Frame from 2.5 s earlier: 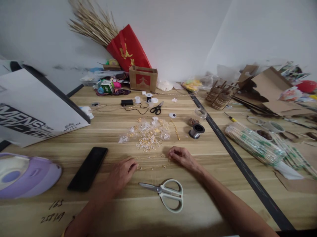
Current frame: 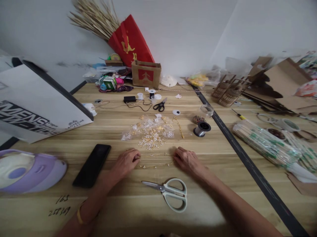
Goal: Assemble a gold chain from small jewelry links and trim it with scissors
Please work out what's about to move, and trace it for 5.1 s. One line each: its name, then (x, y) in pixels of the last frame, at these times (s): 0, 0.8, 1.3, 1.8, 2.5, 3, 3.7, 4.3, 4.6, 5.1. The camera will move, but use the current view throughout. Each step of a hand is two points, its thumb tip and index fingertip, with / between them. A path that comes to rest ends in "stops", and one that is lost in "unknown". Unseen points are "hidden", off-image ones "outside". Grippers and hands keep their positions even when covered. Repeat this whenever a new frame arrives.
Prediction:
left hand: (138, 159)/(140, 160) (139, 159)/(139, 163) (141, 165)/(143, 159) (139, 163)/(140, 164) (132, 164)/(132, 165) (138, 165)/(137, 170) (136, 165)/(134, 170) (129, 165)/(132, 163) (137, 165)/(137, 166) (141, 165)/(141, 168)

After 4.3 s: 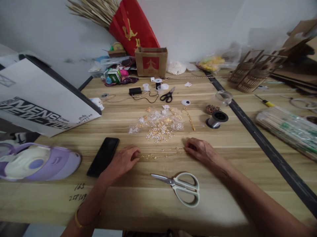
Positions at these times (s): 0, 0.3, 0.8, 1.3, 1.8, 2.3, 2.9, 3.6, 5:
left hand: (136, 158)/(139, 156) (144, 158)/(145, 159) (148, 158)/(149, 161) (147, 157)/(148, 160) (146, 157)/(146, 161) (145, 158)/(145, 162) (143, 158)/(144, 160) (145, 158)/(146, 160) (144, 158)/(143, 160)

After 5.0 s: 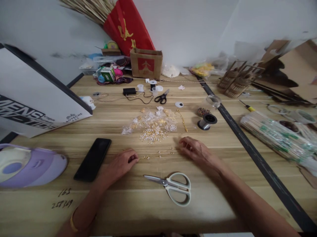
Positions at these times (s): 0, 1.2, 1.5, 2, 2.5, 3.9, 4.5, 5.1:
right hand: (182, 149)/(179, 146) (171, 166)/(163, 158) (171, 168)/(164, 160) (170, 169)/(163, 158) (170, 168)/(165, 159) (180, 149)/(179, 134) (183, 149)/(184, 150) (183, 147)/(183, 147)

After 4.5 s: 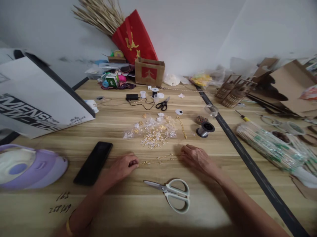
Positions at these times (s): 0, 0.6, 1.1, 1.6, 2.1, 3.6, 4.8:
gold beaded chain: (159, 160) (159, 160) (167, 160) (170, 158) (170, 157) (176, 151) (173, 152)
left hand: (137, 164)/(137, 167) (137, 165)/(137, 170) (148, 172)/(148, 176) (157, 174)/(156, 178) (155, 175)/(155, 178) (152, 171)/(152, 176) (156, 174)/(156, 177)
right hand: (183, 156)/(184, 156) (183, 154)/(183, 153) (185, 145)/(185, 145) (185, 142)/(186, 144) (184, 144)/(184, 147) (164, 175)/(162, 176) (163, 175)/(164, 177)

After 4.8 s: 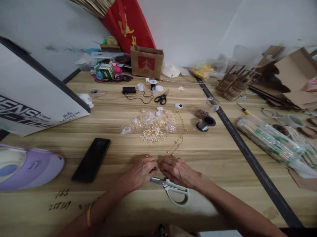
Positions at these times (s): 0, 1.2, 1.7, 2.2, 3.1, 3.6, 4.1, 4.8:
gold beaded chain: (173, 147) (170, 154) (170, 153) (174, 148) (173, 146) (173, 147) (174, 147) (167, 154)
large white-handled scissors: (170, 187) (161, 199) (173, 197) stops
left hand: (156, 170)/(156, 173) (119, 167)/(122, 170) (122, 166)/(123, 170) (144, 159)/(143, 160) (154, 156)/(153, 156) (153, 159)/(152, 160) (153, 165)/(153, 167) (148, 175)/(149, 179)
right hand: (163, 171)/(163, 172) (164, 206)/(160, 198) (164, 189)/(163, 187) (161, 170)/(161, 169) (153, 157)/(155, 159) (154, 159)/(155, 162) (161, 164)/(161, 165) (186, 132)/(185, 133)

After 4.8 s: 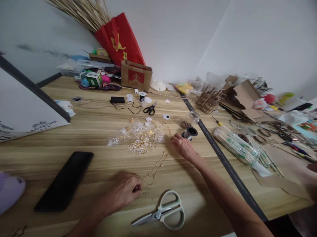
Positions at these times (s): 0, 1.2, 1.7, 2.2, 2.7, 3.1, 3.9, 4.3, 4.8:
left hand: (137, 191)/(138, 196) (138, 191)/(138, 196) (142, 185)/(139, 190) (144, 180)/(142, 185) (142, 180)/(141, 185) (140, 181)/(139, 186) (140, 180)/(139, 185) stops
right hand: (174, 142)/(173, 143) (177, 153)/(177, 155) (184, 158)/(183, 160) (187, 164)/(187, 166) (190, 151)/(189, 152) (195, 146)/(190, 143) (184, 144)/(183, 145) (174, 132)/(173, 133) (178, 130)/(177, 132)

